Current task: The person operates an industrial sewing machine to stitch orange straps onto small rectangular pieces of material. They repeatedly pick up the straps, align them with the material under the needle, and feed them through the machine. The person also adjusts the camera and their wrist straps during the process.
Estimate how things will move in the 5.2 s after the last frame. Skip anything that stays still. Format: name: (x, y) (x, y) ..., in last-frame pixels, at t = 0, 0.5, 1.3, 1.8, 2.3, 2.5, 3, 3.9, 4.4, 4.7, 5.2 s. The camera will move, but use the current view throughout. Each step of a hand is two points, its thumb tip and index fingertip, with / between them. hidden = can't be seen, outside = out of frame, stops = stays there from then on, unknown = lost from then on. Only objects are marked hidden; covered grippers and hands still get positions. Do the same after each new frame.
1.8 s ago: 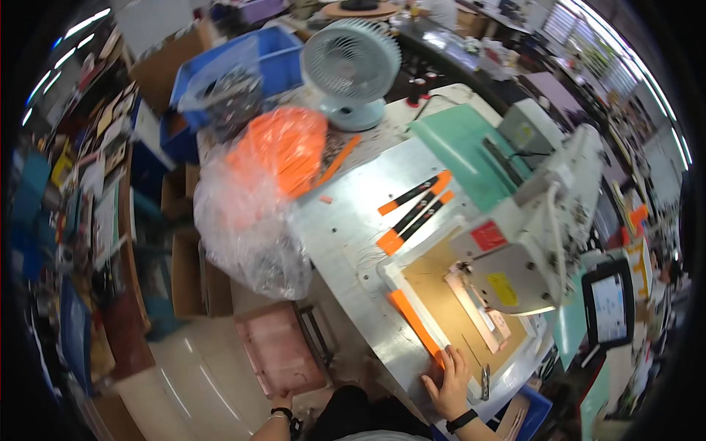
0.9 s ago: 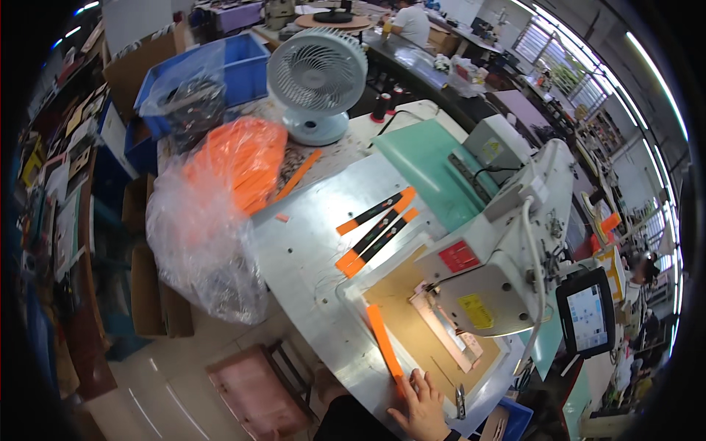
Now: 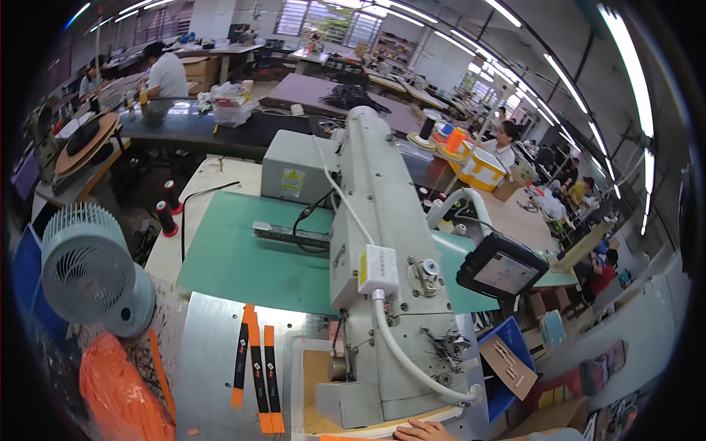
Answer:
orange strap: (353, 438) (353, 438) (353, 438) (353, 438) (353, 438) (353, 438) outside outside stops
left hand: (247, 435)/(233, 422) (252, 427)/(242, 416) outside unknown
right hand: outside/(400, 434) outside/(414, 436) outside (513, 406)/(509, 402) (582, 373)/(579, 366) (521, 397)/(518, 396) (474, 351)/(465, 358) (456, 367)/(447, 376) outside outside outside

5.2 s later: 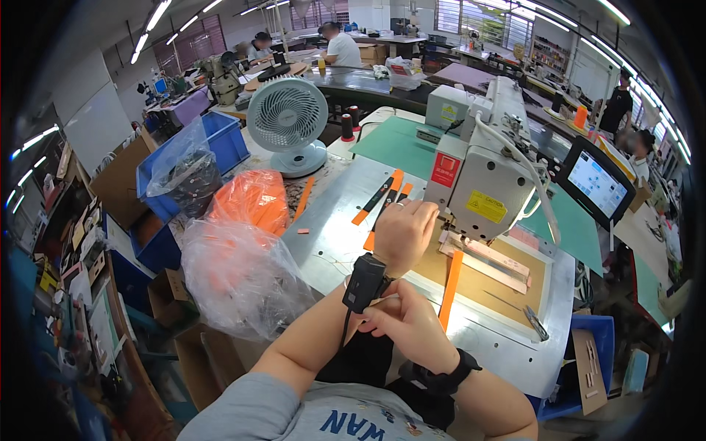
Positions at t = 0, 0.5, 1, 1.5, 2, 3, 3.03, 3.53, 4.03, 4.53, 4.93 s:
left hand: (435, 215)/(435, 211) (426, 206)/(437, 209) (429, 211)/(432, 208) (428, 205)/(435, 208) (431, 208)/(440, 211) (400, 197)/(413, 199) (402, 196)/(414, 199) (400, 208)/(417, 236) (493, 359)/(503, 323) (517, 356)/(519, 350) (516, 354)/(526, 341)
right hand: (369, 311)/(378, 303) (383, 308)/(394, 301) (384, 295)/(399, 267) (393, 300)/(396, 276) (387, 303)/(389, 272) (354, 323)/(345, 286) (356, 323)/(345, 286) (341, 319)/(329, 296) (589, 254)/(575, 245) (581, 279)/(567, 282) (590, 278)/(582, 278)

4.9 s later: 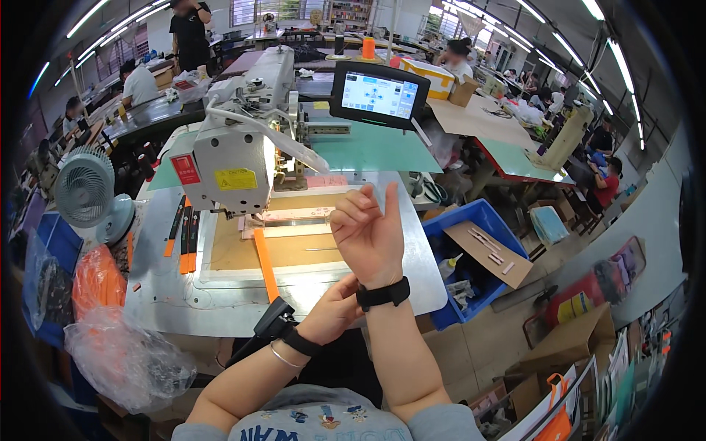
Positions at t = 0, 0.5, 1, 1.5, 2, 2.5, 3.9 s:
left hand: (366, 291)/(373, 273) (368, 292)/(364, 268) (345, 309)/(366, 305) (355, 293)/(368, 279) (348, 307)/(366, 299) (351, 310)/(365, 298) (298, 387)/(308, 331)
right hand: (395, 183)/(375, 188) (379, 187)/(360, 195) (298, 225)/(300, 242) (276, 271)/(286, 270) (268, 261)/(279, 276) (286, 236)/(277, 260) (497, 188)/(501, 182)

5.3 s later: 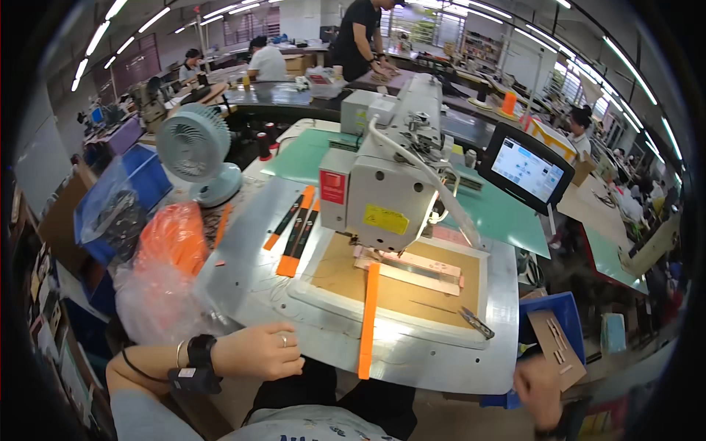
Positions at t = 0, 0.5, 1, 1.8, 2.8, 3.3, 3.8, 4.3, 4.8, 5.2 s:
orange strap: (368, 322) (368, 322) (368, 322) (382, 319) (379, 325) (374, 275) (359, 283) (358, 276) (359, 296) (360, 283)
left hand: (298, 360)/(297, 356) (341, 259)/(336, 257) (376, 289)/(374, 270) (378, 273)/(379, 273) (390, 273)/(388, 273) (383, 264)/(383, 261) (365, 260)/(362, 256) (365, 255)/(366, 249) (356, 247)/(355, 245) (360, 245)/(357, 243)
right hand: (509, 378)/(514, 375) (545, 319)/(544, 316) (418, 286)/(422, 284) (382, 298)/(387, 302) (389, 298)/(395, 295) (322, 297)/(322, 279) (314, 303)/(313, 280) (310, 296)/(309, 266) (299, 324)/(299, 273) (309, 312)/(314, 261)

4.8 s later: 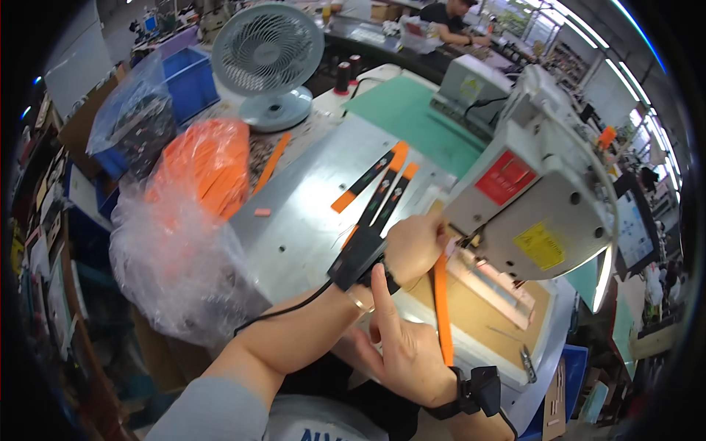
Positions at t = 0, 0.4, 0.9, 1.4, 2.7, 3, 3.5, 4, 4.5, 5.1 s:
orange strap: (442, 309) (445, 292) (427, 331) (427, 300) (420, 313) (417, 310) (420, 316) (410, 354) (443, 372) (458, 364)
left hand: (443, 235)/(440, 231) (448, 233)/(443, 229) (453, 263)/(446, 260) (440, 220)/(431, 226) (437, 239)/(431, 244) (436, 241)/(428, 243) (443, 248)/(435, 251) (446, 291)/(439, 291) (464, 307)/(456, 307) (462, 304)/(456, 304)
right hand: (360, 332)/(383, 268) (386, 330)/(413, 257) (475, 315)/(478, 320) (475, 319)/(476, 327) (463, 324)/(465, 330) (463, 320)/(465, 324) (465, 319)/(466, 324) (470, 314)/(468, 322) (459, 322)/(463, 321) (462, 319)/(461, 320)

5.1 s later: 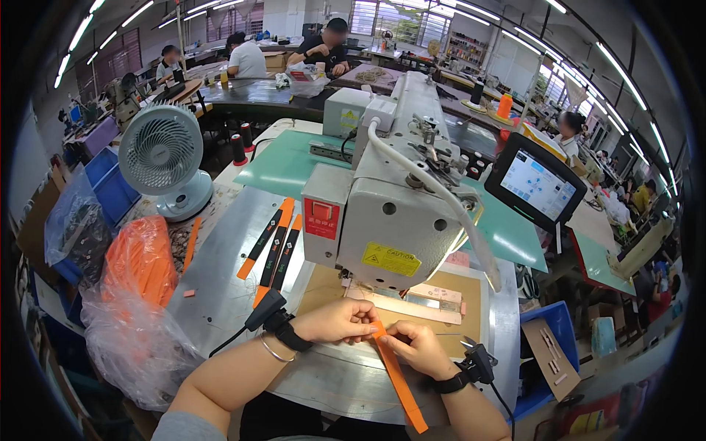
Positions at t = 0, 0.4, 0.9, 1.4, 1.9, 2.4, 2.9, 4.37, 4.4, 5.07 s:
left hand: (377, 327)/(374, 328) (375, 329)/(374, 329) (375, 328)/(374, 331) (378, 328)/(377, 331) (368, 327)/(367, 330) (374, 329)/(375, 331) (374, 330)/(373, 332) (363, 330)/(361, 331) (368, 332)/(366, 334) (376, 333)/(376, 333)

